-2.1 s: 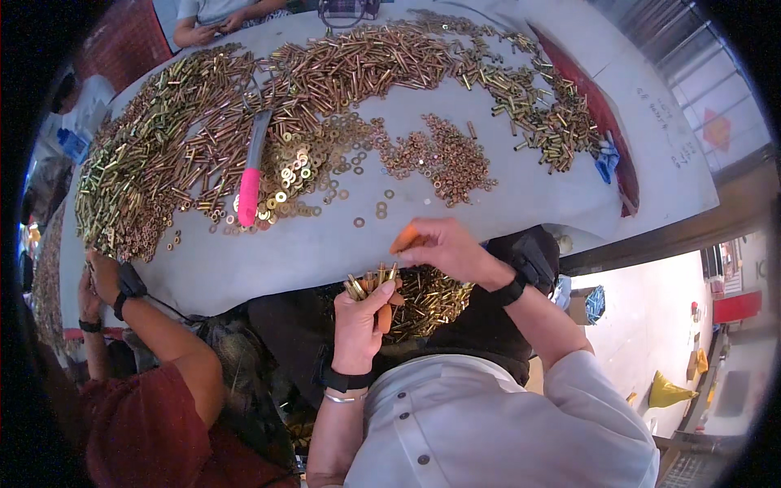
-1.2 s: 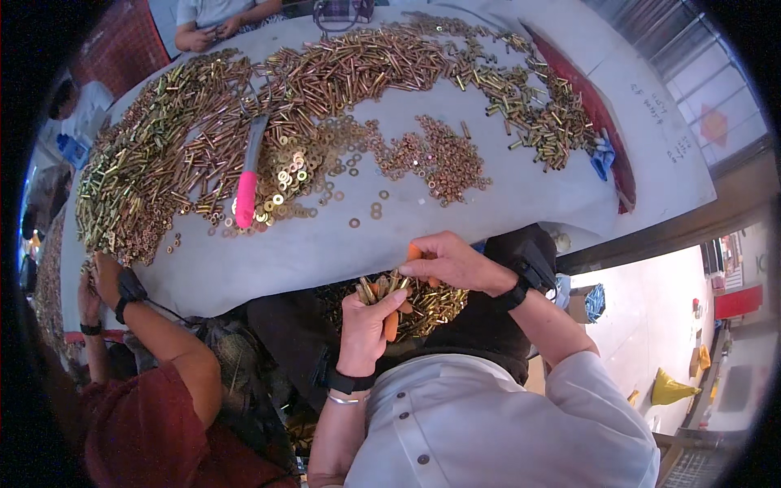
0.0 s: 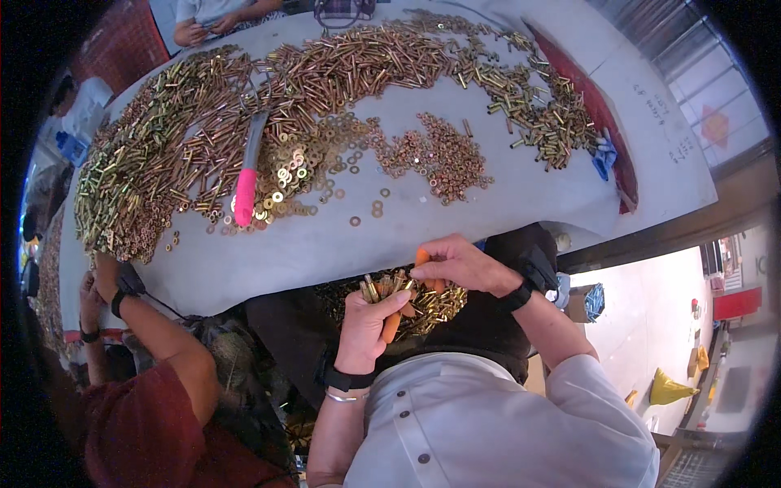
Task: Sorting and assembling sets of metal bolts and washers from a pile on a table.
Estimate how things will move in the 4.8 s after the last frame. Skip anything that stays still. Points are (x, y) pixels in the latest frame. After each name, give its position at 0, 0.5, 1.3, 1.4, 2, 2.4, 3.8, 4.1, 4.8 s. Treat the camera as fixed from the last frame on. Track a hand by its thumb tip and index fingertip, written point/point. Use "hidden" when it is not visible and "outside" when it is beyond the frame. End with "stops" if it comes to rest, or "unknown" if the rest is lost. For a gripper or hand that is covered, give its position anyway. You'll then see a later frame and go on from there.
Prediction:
small copper-colored hex nut: hidden hidden hidden hidden hidden hidden (441, 199) (410, 255) (415, 271)
right hand: (415, 276)/(417, 278) (413, 271)/(418, 276) (430, 266)/(430, 280) (431, 252)/(415, 252) (446, 256)/(423, 246) (434, 267)/(421, 258) (449, 205)/(447, 198) (417, 257)/(412, 249) (420, 272)/(414, 269)

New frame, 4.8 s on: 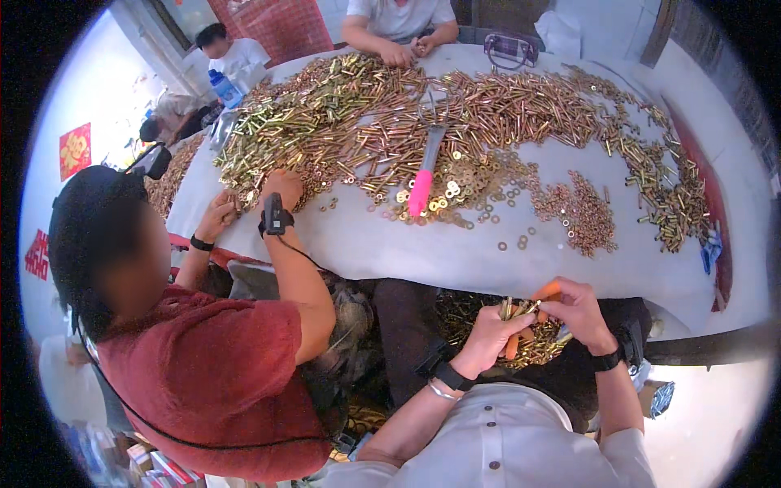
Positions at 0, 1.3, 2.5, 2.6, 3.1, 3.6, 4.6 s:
right hand: (542, 306)/(538, 302) (544, 312)/(541, 315) (558, 294)/(544, 284) (562, 289)/(548, 278) (539, 307)/(535, 311) (536, 310)/(533, 314) (574, 273)/(578, 267)

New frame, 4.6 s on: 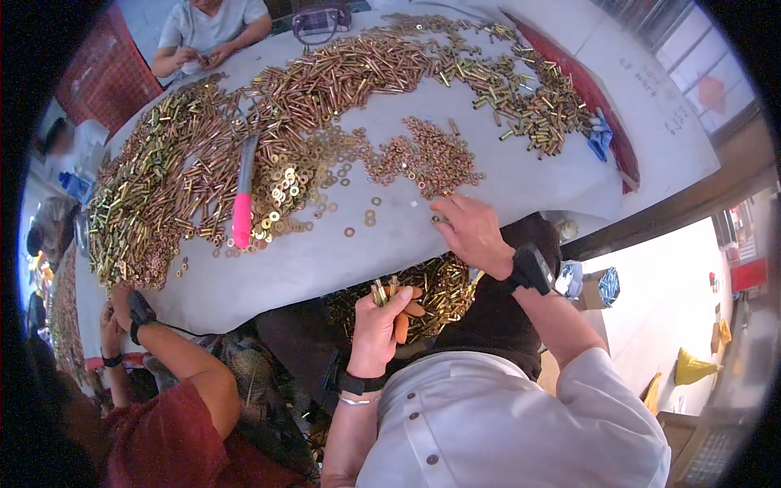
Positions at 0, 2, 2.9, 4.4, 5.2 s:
bunch of brass sleeve bolts: (386, 290) (389, 295) (397, 296) (365, 277) (379, 276)
small copper-colored hex nut: (436, 218) (399, 282) (420, 275) hidden hidden
flat brass washer: (370, 222) (370, 222) (370, 222) hidden (379, 266)
left hand: (407, 289)/(416, 294) (412, 298)/(416, 301) (413, 297)/(421, 296) (365, 282)/(375, 280) (379, 282)/(387, 282)
right hand: (442, 224)/(443, 216) (424, 251)/(408, 238) (419, 273)/(419, 270) (378, 225)/(382, 221) (385, 264)/(382, 263)

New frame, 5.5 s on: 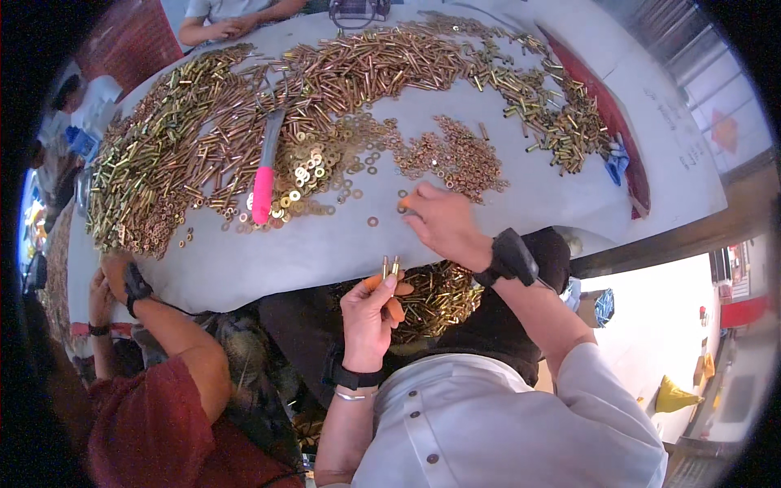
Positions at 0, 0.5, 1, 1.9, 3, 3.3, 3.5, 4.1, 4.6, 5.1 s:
bunch of brass sleeve bolts: (390, 268) (398, 270) (417, 279) (418, 277) (425, 285) (424, 285) (426, 287) (435, 287) (435, 289) (418, 285)
flat brass washer: (402, 209) (395, 254) hidden hidden hidden hidden hidden hidden hidden hidden
small copper-colored hex nut: hidden hidden hidden (430, 262) (434, 275) (432, 276) (435, 278) (444, 281) (445, 282) hidden
left hand: (390, 275)/(398, 274) (400, 277)/(405, 278) (420, 284)/(425, 284) (419, 283)/(423, 283) (425, 296)/(428, 297) (424, 295)/(425, 296) (426, 295)/(427, 295) (436, 297)/(436, 297) (436, 298)/(437, 299) (423, 294)/(426, 291)
right hand: (409, 220)/(413, 214) (406, 254)/(400, 247) (420, 268)/(415, 265) (438, 262)/(435, 257) (456, 261)/(441, 253) (468, 258)/(449, 237) (477, 249)/(463, 233) (449, 279)/(440, 275) (473, 211)/(481, 209) (458, 219)/(463, 214)

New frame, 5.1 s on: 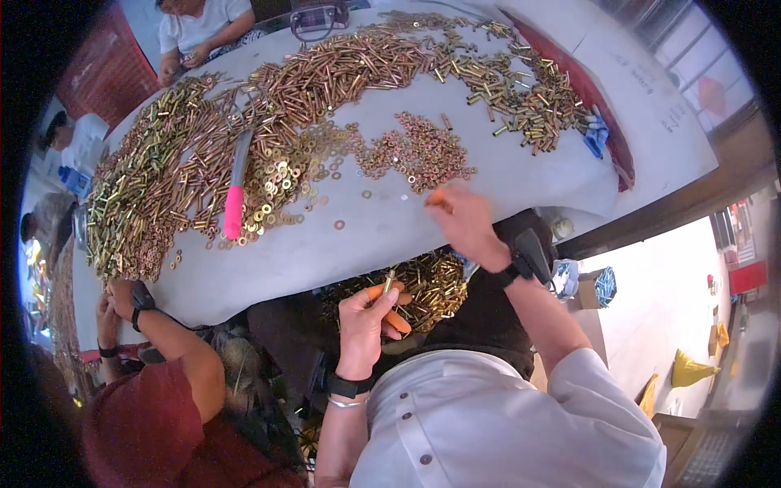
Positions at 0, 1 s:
small copper-colored hex nut: (427, 204) (397, 279)
right hand: (426, 212)/(431, 207) (394, 273)/(413, 282)

